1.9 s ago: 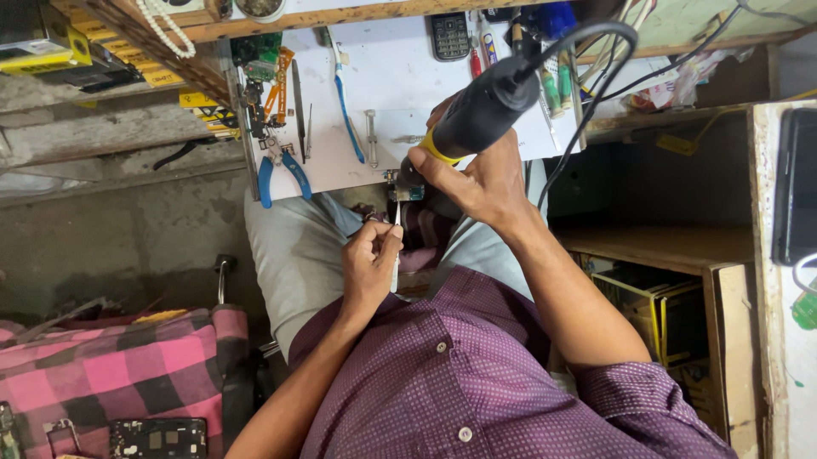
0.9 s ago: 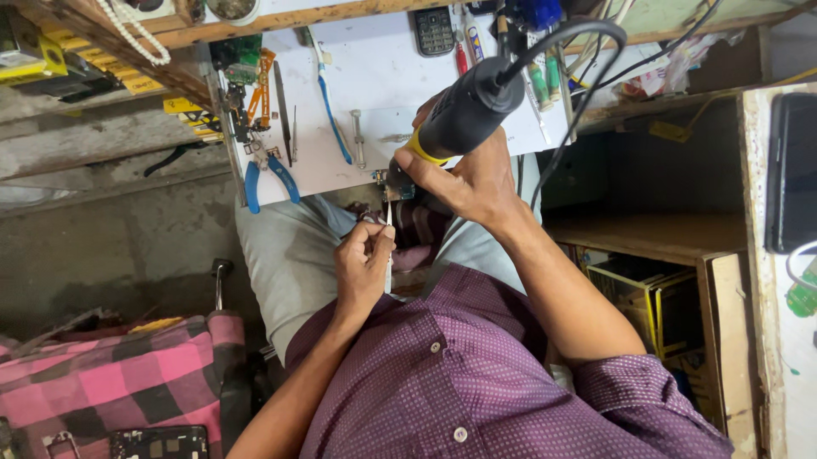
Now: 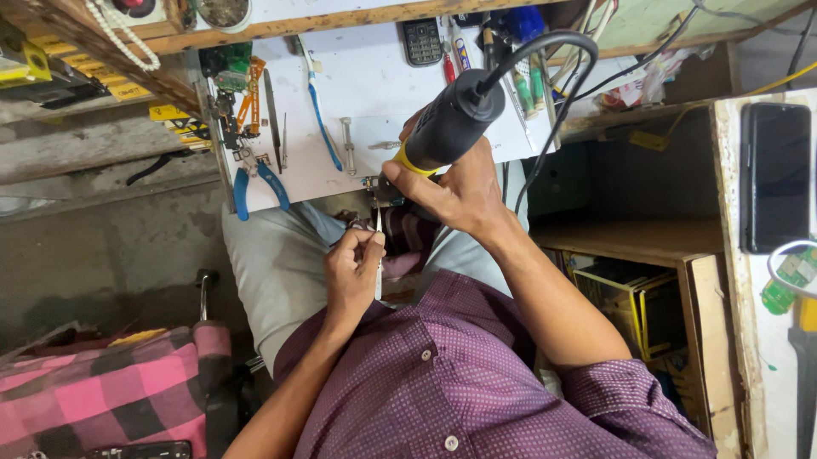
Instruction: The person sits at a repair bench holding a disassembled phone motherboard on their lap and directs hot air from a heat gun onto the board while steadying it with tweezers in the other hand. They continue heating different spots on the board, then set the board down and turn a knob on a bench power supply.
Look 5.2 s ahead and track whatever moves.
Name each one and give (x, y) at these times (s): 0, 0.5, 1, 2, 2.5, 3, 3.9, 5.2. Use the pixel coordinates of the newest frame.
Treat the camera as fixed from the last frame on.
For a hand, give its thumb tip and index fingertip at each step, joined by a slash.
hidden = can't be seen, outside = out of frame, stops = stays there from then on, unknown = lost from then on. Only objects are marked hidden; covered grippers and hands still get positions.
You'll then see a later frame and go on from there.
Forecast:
black and yellow heat gun: (437, 136) (437, 138) (445, 134) (441, 131) (448, 133) (451, 134) (453, 146) (462, 137)
metal tweezers: (379, 252) (380, 251) (381, 252) (383, 251) (382, 251) (384, 252) (390, 239) (384, 251)
right hand: (390, 171)/(409, 144) (391, 175)/(411, 151) (392, 171)/(411, 141) (391, 168)/(411, 141) (400, 168)/(418, 142) (403, 166)/(422, 143) (410, 171)/(427, 151) (416, 166)/(433, 148)

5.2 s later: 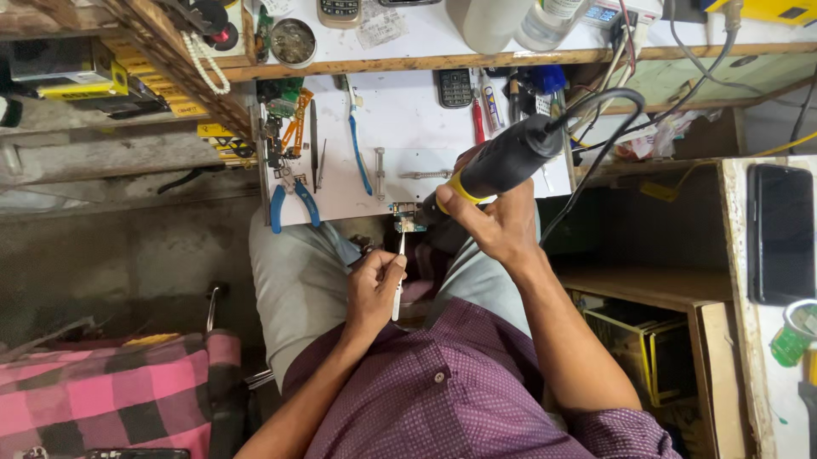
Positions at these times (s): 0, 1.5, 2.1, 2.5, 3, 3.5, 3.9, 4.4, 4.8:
black and yellow heat gun: (488, 172) (473, 164) (464, 158) (468, 156) (469, 153) (461, 156) (460, 154) (462, 157) (467, 157)
right hand: (443, 195)/(459, 180) (423, 194)/(442, 177) (416, 194)/(435, 175) (420, 189)/(439, 172) stops

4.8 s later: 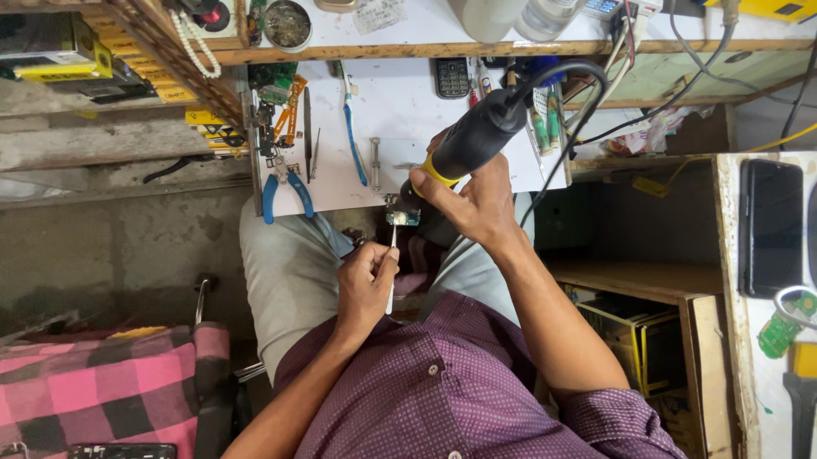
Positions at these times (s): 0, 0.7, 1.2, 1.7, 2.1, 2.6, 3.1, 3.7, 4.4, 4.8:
black and yellow heat gun: (465, 148) (474, 150) (481, 154) (531, 177) (540, 204) (739, 299) (591, 255) (566, 243) (542, 244) (539, 244)
metal tweezers: (392, 266) (392, 266) (391, 266) (390, 269) (386, 267) (388, 266) (392, 261) (398, 259) (401, 251) (402, 250)
left hand: (396, 251)/(391, 258) (395, 252)/(390, 258) (396, 251)/(391, 259) (393, 260)/(394, 264) (383, 277)/(391, 270) (384, 274)/(395, 267) (391, 270)/(399, 261) (399, 263)/(402, 263) (402, 257)/(403, 255) (403, 254)/(405, 253)
right hand: (416, 178)/(435, 160) (428, 175)/(446, 162) (435, 178)/(450, 168) (480, 183)/(499, 163) (508, 214)/(525, 182) (685, 319)/(761, 299) (544, 262)/(587, 224) (523, 244)/(557, 222) (500, 247)/(536, 223) (499, 249)/(534, 226)

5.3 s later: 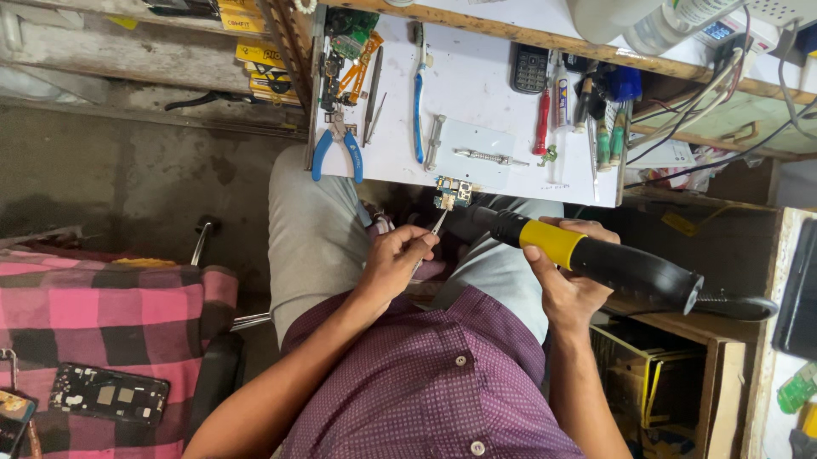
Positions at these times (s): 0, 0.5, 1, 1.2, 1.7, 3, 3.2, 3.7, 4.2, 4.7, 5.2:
black and yellow heat gun: (573, 250) (569, 242) (569, 235) (567, 231) (569, 208) (566, 186) (566, 185) (566, 186) (568, 188) (568, 184) (566, 179)
right hand: (527, 248)/(569, 231) (522, 240)/(564, 219) (523, 236)/(564, 214) (523, 230)/(565, 211) (523, 209)/(556, 188) (516, 192)/(543, 173) (516, 191)/(543, 172) (516, 193)/(542, 173) (520, 194)/(549, 172) (519, 191)/(542, 175) (516, 187)/(539, 171)

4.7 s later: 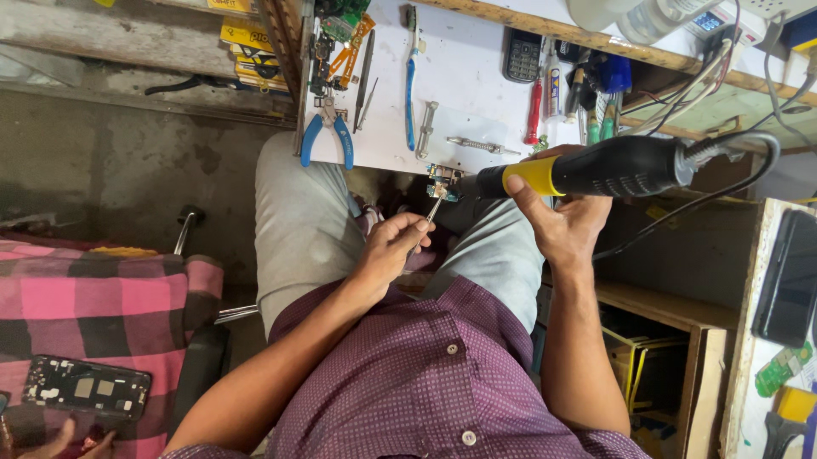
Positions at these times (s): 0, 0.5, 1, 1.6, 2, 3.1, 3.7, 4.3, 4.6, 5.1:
black and yellow heat gun: (559, 173) (558, 168) (554, 163) (551, 162) (550, 162) (549, 159) (639, 220) (626, 275) (638, 266) (604, 283)
metal tweezers: (425, 226) (424, 225) (425, 226) (425, 227) (425, 227) (425, 228) (385, 210) (402, 173) (403, 174) (396, 167)
left hand: (427, 222)/(435, 228) (427, 222)/(435, 228) (427, 222)/(435, 228) (427, 223)/(435, 228) (426, 223)/(435, 228) (427, 222)/(436, 229) (385, 217)/(394, 217) (396, 165)/(418, 164) (394, 165)/(416, 164) (386, 162)/(410, 158)
right hand: (511, 180)/(534, 164) (508, 176)/(531, 160) (507, 173)/(528, 156) (505, 171)/(528, 152) (504, 171)/(526, 154) (501, 169)/(522, 152) (590, 219)/(636, 188) (583, 288)/(606, 252) (594, 282)/(612, 242) (562, 298)/(589, 256)

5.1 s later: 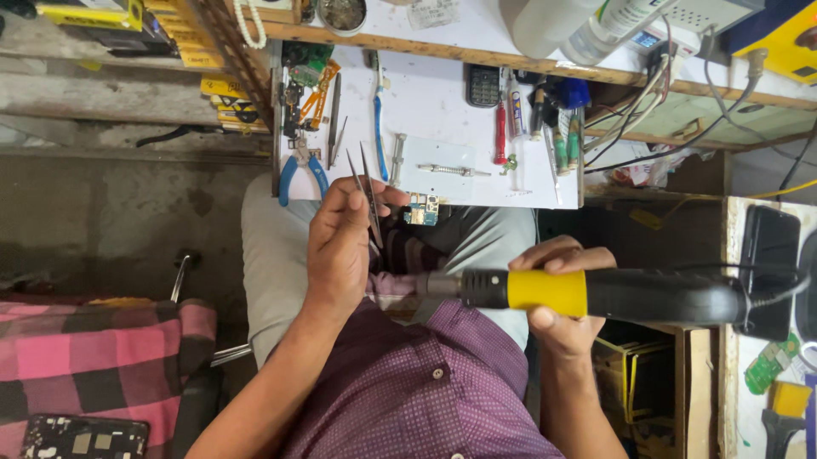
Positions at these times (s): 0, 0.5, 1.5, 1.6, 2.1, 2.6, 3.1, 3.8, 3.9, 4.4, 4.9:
black and yellow heat gun: (577, 293) (557, 302) (534, 300) (527, 309) (522, 307) (547, 294) (465, 258) (393, 223) (387, 226) (362, 238) (369, 239)
metal tweezers: (368, 199) (341, 180) (316, 148) (312, 144) (298, 137) (236, 166) (436, 251) (375, 244) (367, 243) (326, 237) hidden
left hand: (357, 195)/(381, 189) (329, 191)/(348, 182) (312, 160)/(325, 154) (302, 157)/(315, 154) (291, 146)/(303, 142) (260, 166)/(278, 166) (469, 278)/(463, 267) (393, 231)/(389, 223) (387, 235)/(385, 223) (364, 243)/(365, 235) (369, 247)/(370, 239)
right hand: (538, 312)/(561, 268) (511, 323)/(541, 275) (487, 325)/(522, 290) (484, 325)/(519, 292) (482, 334)/(511, 298) (498, 297)/(546, 275) (451, 283)/(465, 256) (531, 302)/(521, 298) (527, 248)/(533, 233) (506, 157)/(509, 137) (512, 160)/(513, 139)

